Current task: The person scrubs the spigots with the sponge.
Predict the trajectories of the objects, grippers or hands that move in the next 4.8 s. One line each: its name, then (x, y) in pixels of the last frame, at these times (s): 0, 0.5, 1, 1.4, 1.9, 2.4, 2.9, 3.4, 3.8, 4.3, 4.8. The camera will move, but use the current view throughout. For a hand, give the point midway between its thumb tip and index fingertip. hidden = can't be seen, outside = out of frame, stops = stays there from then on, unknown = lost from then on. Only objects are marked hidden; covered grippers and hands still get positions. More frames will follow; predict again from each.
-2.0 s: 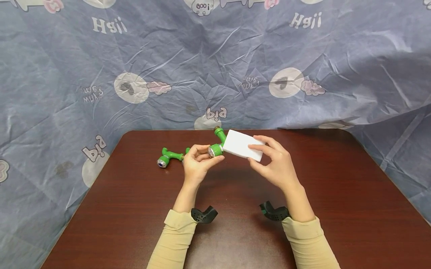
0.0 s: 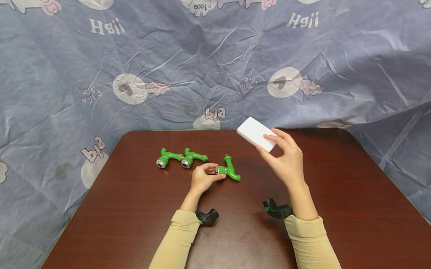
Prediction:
white rectangular sponge: (257, 134) (257, 135) (256, 136) (256, 136) (253, 137) (250, 138) (230, 150) (255, 134) (228, 148) (244, 138) (252, 140)
green spigot: (193, 155) (193, 155) (193, 155) (194, 156) (195, 149) (215, 145) (232, 139) (229, 150) (228, 149) (227, 149) (222, 146)
left hand: (226, 170) (208, 157) (191, 157) (192, 160) (194, 154) (207, 149) (219, 152) (221, 153) (221, 153) (219, 152) (214, 150)
right hand: (267, 143) (266, 143) (266, 144) (266, 144) (263, 144) (260, 146) (241, 158) (262, 143) (240, 155) (255, 146) (260, 146)

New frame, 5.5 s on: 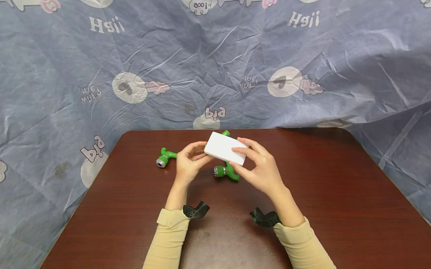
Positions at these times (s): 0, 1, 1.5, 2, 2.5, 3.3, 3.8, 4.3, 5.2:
white rectangular sponge: (226, 149) (247, 139) (245, 140) (237, 143) (249, 141) (246, 141) (237, 142) (243, 137) (239, 140)
green spigot: (224, 142) (221, 142) (220, 143) (218, 147) (212, 143) (211, 141) (217, 146) (221, 145) (223, 149)
right hand: (238, 158) (258, 146) (255, 147) (248, 151) (260, 148) (258, 148) (250, 150) (254, 146) (251, 148)

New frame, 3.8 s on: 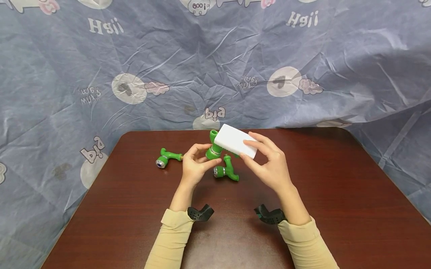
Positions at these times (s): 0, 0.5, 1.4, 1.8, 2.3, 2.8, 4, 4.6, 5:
white rectangular sponge: (236, 142) (242, 137) (239, 140) (227, 147) (244, 137) (233, 143) (242, 139) stops
green spigot: (216, 146) (220, 146) (222, 149) (217, 156) (223, 151) (221, 152) (223, 152) stops
right hand: (249, 150) (253, 146) (250, 148) (239, 155) (252, 145) (242, 151) (251, 146) stops

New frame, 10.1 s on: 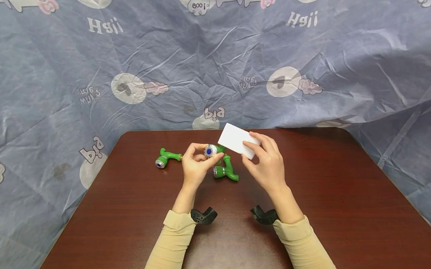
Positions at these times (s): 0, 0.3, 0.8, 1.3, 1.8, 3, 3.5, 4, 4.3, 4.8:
white rectangular sponge: (239, 141) (238, 141) (239, 140) (234, 145) (233, 154) (244, 139) (231, 148) (237, 142) stops
left hand: (220, 152) (218, 152) (217, 147) (215, 145) (208, 142) (212, 143) (215, 145) (222, 150) (220, 150) (222, 155)
right hand: (250, 148) (249, 148) (249, 148) (245, 153) (245, 163) (254, 148) (242, 157) (247, 150) stops

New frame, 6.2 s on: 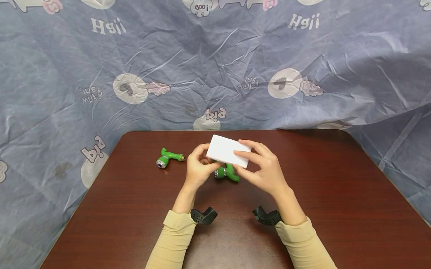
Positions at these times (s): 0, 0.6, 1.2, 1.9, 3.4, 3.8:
white rectangular sponge: (229, 152) (238, 144) (235, 150) (246, 140) (250, 139) (250, 138)
green spigot: (220, 157) (220, 158) (215, 152) (206, 151) (205, 170) (205, 171)
left hand: (224, 154) (224, 154) (221, 153) (202, 153) (202, 169) (201, 166)
right hand: (241, 158) (249, 152) (247, 158) (258, 147) stops

